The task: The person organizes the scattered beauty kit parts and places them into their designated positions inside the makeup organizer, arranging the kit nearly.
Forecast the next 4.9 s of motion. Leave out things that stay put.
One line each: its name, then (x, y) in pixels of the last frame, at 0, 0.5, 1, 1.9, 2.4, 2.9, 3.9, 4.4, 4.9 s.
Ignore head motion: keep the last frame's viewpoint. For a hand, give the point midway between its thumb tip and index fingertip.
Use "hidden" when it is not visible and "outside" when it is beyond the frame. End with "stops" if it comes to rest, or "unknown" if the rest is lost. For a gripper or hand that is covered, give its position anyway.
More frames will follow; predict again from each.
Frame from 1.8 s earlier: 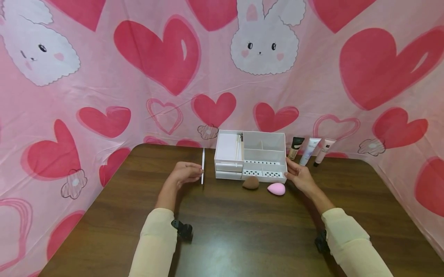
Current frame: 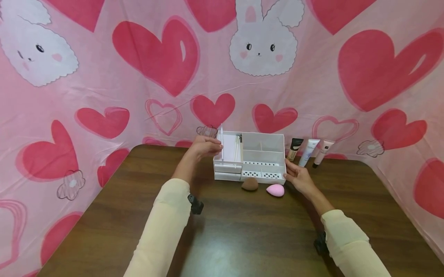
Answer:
thin white makeup brush: (222, 145) (228, 145) (231, 148) (232, 148) (232, 148) (223, 147) stops
left hand: (222, 145) (227, 147) (230, 149) (230, 152) (229, 151) (221, 144) (217, 150) stops

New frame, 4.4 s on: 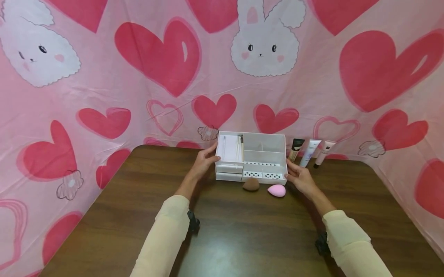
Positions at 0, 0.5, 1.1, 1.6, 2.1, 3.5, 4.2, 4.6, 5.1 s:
brown makeup sponge: (251, 185) (251, 185) (251, 185) (251, 185) (250, 185) (253, 183) (256, 170) (254, 170) (251, 171)
right hand: (287, 167) (287, 167) (287, 167) (273, 172) (253, 186) (256, 184) (259, 171) (258, 171) (255, 172)

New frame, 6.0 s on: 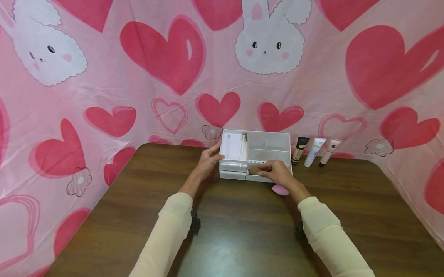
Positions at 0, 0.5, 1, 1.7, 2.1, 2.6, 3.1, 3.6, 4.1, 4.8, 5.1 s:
pink makeup sponge: (280, 190) (280, 190) (280, 190) (281, 189) (281, 188) (281, 188) (278, 184) (279, 175) (277, 170) stops
right hand: (260, 171) (264, 170) (283, 172) (286, 189) (285, 191) (286, 190) (284, 186) (285, 176) (283, 171) (281, 173) (280, 173)

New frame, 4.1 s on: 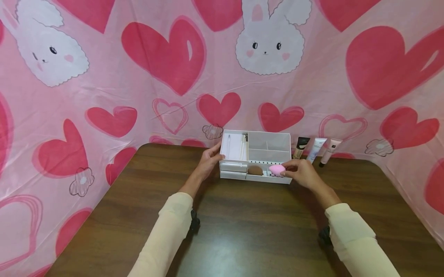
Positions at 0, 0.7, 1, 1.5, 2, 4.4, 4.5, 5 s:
pink tube with black cap: (330, 152) (330, 152) (330, 152) (330, 152) (330, 152) (330, 152) (330, 151) (341, 137)
right hand: (283, 171) (281, 173) (280, 173) (281, 173) (281, 172) (340, 144) (341, 144) (353, 128)

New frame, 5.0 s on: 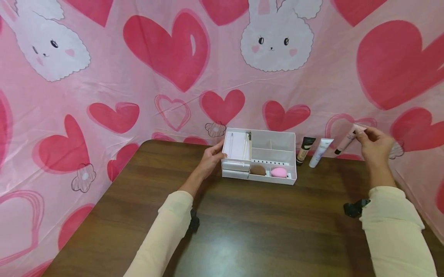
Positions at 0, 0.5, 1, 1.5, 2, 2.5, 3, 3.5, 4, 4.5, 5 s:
pink tube with black cap: (349, 138) (348, 120) (311, 113) (277, 125) (263, 135) stops
right hand: (363, 128) (361, 105) (321, 100) (280, 113) (267, 127) (262, 134) (264, 134) (265, 133) (267, 132) (279, 128) (309, 127)

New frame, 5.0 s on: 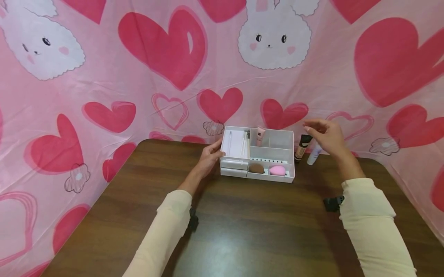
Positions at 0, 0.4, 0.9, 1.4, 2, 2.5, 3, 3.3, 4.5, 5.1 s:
white and pale blue tube: (316, 153) (316, 153) (317, 150) (317, 150) (318, 151) (319, 144) (322, 134) (321, 127) (280, 132) (279, 134)
right hand: (307, 125) (335, 124) (332, 135) (326, 137) (328, 138) (331, 129) (335, 116) (334, 108) (288, 116) (285, 120)

